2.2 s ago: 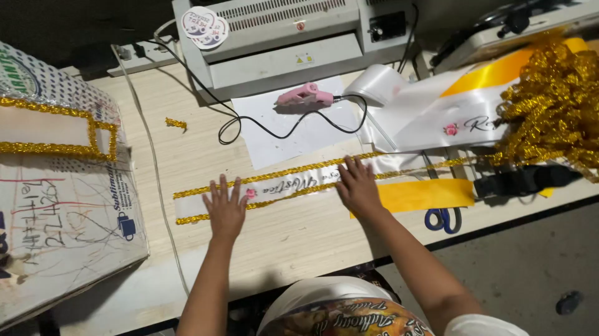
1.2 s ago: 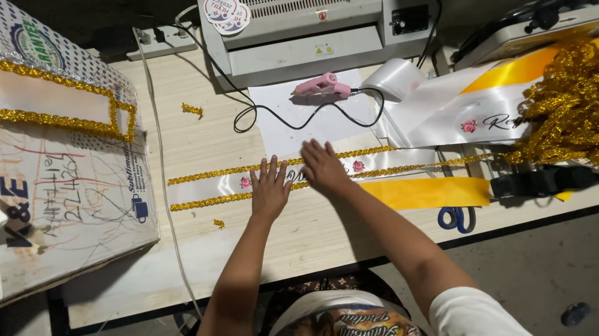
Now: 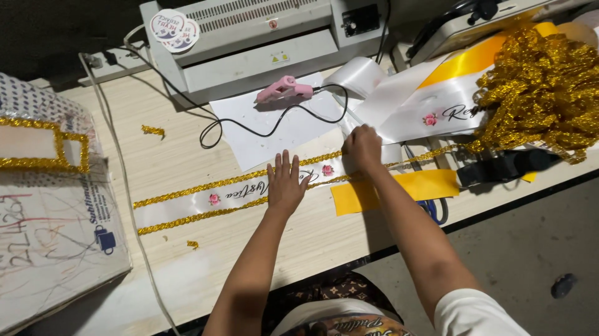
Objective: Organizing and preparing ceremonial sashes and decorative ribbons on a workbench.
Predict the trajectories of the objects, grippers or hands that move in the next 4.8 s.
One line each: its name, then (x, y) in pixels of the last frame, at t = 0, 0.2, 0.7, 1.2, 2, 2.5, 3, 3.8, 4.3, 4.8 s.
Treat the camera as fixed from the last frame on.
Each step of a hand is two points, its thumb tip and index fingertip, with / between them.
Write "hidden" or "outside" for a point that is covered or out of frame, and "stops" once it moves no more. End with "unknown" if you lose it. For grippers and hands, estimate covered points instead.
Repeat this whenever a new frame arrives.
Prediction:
white Reyna Emperatriz sash: (459, 113) (459, 113) (459, 113) (459, 113) (448, 121) (458, 113) (458, 117) (432, 95) (428, 106) (434, 117)
thin curved white strip: hidden hidden outside (512, 95) (401, 163) hidden hidden (410, 184) stops
left hand: (310, 178)/(295, 156) (309, 178)/(295, 156) (345, 153)/(346, 139) (401, 143)/(402, 125) (347, 80)/(350, 71) (385, 150)/(382, 111) (370, 128)/(379, 111) (356, 138)/(363, 121) (388, 99)/(394, 83) (392, 109)/(395, 111)
right hand: (350, 137)/(354, 137) (398, 103)/(401, 104) outside (526, 102)/(528, 102) (407, 163)/(413, 161) (413, 144)/(413, 124) (417, 144)/(418, 121) (456, 94)/(448, 87) (396, 121)/(406, 99) (397, 130)/(396, 108)

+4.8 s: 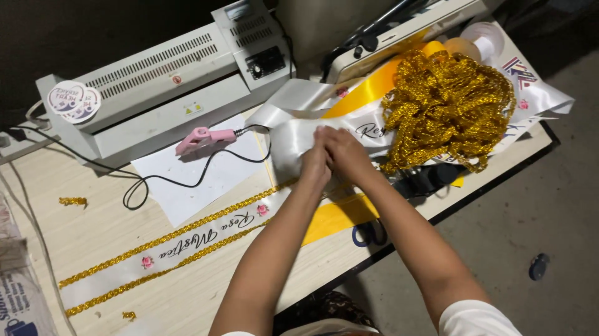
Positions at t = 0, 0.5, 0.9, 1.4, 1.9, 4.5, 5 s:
bundle of gold tinsel trim: (447, 109) (451, 105) (446, 107) (421, 119) (484, 94) hidden (534, 84)
white Reyna Emperatriz sash: (360, 133) (369, 130) (372, 123) (369, 137) (413, 130) outside outside
left hand: (323, 131)/(329, 132) (321, 137)/(327, 137) (330, 140)/(339, 141) (376, 109)/(400, 118) (443, 99)/(445, 92) (500, 26)/(505, 25) (432, 48)/(436, 56)
right hand: (324, 152)/(318, 132) (392, 134)/(422, 101) (429, 119)/(440, 104) (416, 148)/(427, 119) (478, 136)/(548, 62) unknown

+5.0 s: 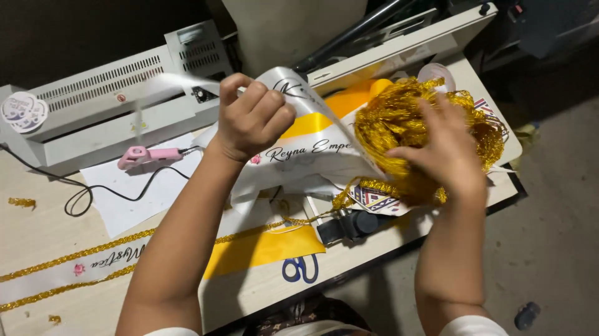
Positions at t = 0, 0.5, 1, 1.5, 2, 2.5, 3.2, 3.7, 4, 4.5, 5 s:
bundle of gold tinsel trim: (426, 135) (423, 158) (423, 158) (423, 158) (434, 153) (537, 130) (417, 139) (395, 151) (395, 151) hidden hidden
white Reyna Emperatriz sash: (290, 89) (273, 121) (328, 110) (311, 128) (337, 132) (337, 132) (290, 161) (258, 168) (274, 163) (280, 155) (280, 155)
left hand: (284, 102)/(283, 111) (194, 145)/(206, 156) (221, 171)/(224, 172) (281, 189)/(271, 167) (342, 145)/(352, 131) (365, 163)/(376, 151) (355, 167)/(352, 148) (216, 175)/(219, 157) (217, 197)/(216, 175) (104, 269)/(93, 256) (78, 281)/(58, 268)
right hand: (389, 160)/(416, 102) (444, 97)/(441, 76) (499, 48)/(490, 42) (444, 123)/(474, 78) (418, 162)/(420, 132) (576, 132)/(577, 125) (413, 156)/(406, 123) (280, 191)/(272, 159) (258, 196)/(250, 172) (171, 258)/(164, 247) (184, 246)/(188, 240)

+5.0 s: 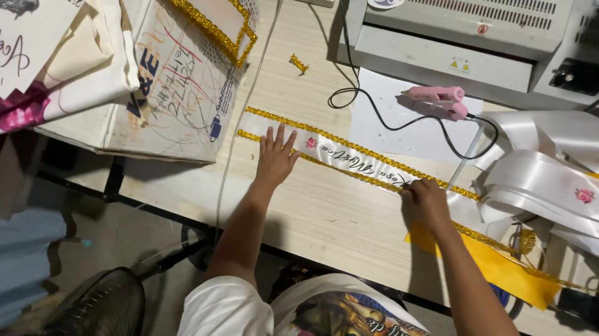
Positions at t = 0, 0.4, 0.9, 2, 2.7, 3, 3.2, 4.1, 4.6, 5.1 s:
white Reyna Emperatriz sash: (582, 196) (582, 196) (582, 196) (582, 196) (582, 196) (582, 196) (582, 196) (582, 196) outside outside
pink hot glue gun: (438, 99) (438, 99) (450, 99) (474, 86) (466, 90) (458, 90) (446, 96) (454, 99) stops
left hand: (299, 153)/(294, 132) (301, 151)/(297, 129) (350, 146)/(344, 124) (388, 147)/(387, 129) (388, 146)/(388, 128) (388, 146)/(387, 127) (387, 146)/(387, 128) (384, 145)/(383, 126) (411, 155)/(414, 147) (480, 194)/(496, 194)
right hand: (404, 192)/(409, 189) (411, 198)/(418, 194) (456, 116)/(474, 97) (455, 106)/(458, 94) (449, 110)/(452, 97) (444, 109)/(448, 98) (437, 113)/(440, 103) (463, 176)/(476, 173) (560, 205)/(565, 199) (530, 243)/(524, 243)

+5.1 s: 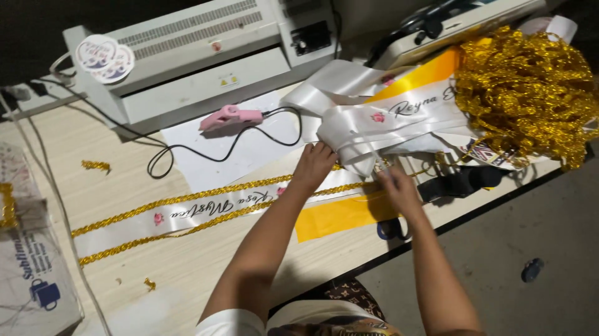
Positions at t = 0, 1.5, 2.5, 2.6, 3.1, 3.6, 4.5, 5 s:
white Reyna Emperatriz sash: (416, 107) (401, 110) (422, 115) (408, 113) stops
translucent glue stick: hidden (454, 91) hidden hidden hidden hidden (364, 182) (364, 182)
left hand: (324, 165)/(333, 158) (346, 136)/(364, 117) (326, 130)/(344, 113) (327, 144)/(343, 130) (333, 156)/(342, 140) (279, 180)/(279, 164) (125, 246)/(105, 249) (121, 246)/(98, 251)
right hand: (383, 174)/(382, 175) (425, 104)/(414, 107) (383, 171)/(379, 151) (380, 170)/(377, 152) (351, 164)/(350, 157) (297, 192)/(296, 185) (184, 248)/(175, 224) (196, 241)/(186, 221)

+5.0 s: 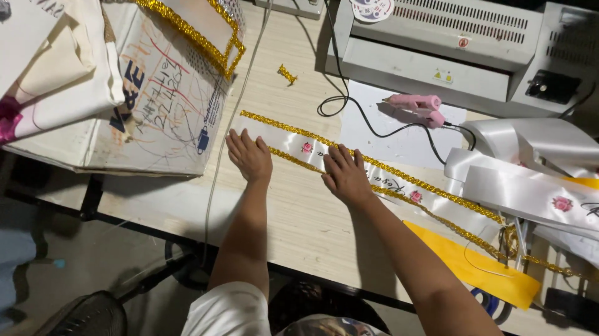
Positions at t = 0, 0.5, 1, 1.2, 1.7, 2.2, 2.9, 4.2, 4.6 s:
left hand: (260, 139)/(244, 130) (260, 137)/(238, 128) (249, 114)/(239, 107) (250, 113)/(242, 106) (275, 130)/(259, 117) (289, 137)/(274, 119) stops
right hand: (324, 176)/(327, 155) (334, 174)/(336, 166) (349, 171)/(351, 170) (352, 172)/(356, 167) (353, 175)/(358, 171) (377, 188)/(382, 188) (413, 204)/(420, 206) (427, 197)/(430, 195) (410, 189)/(412, 186)

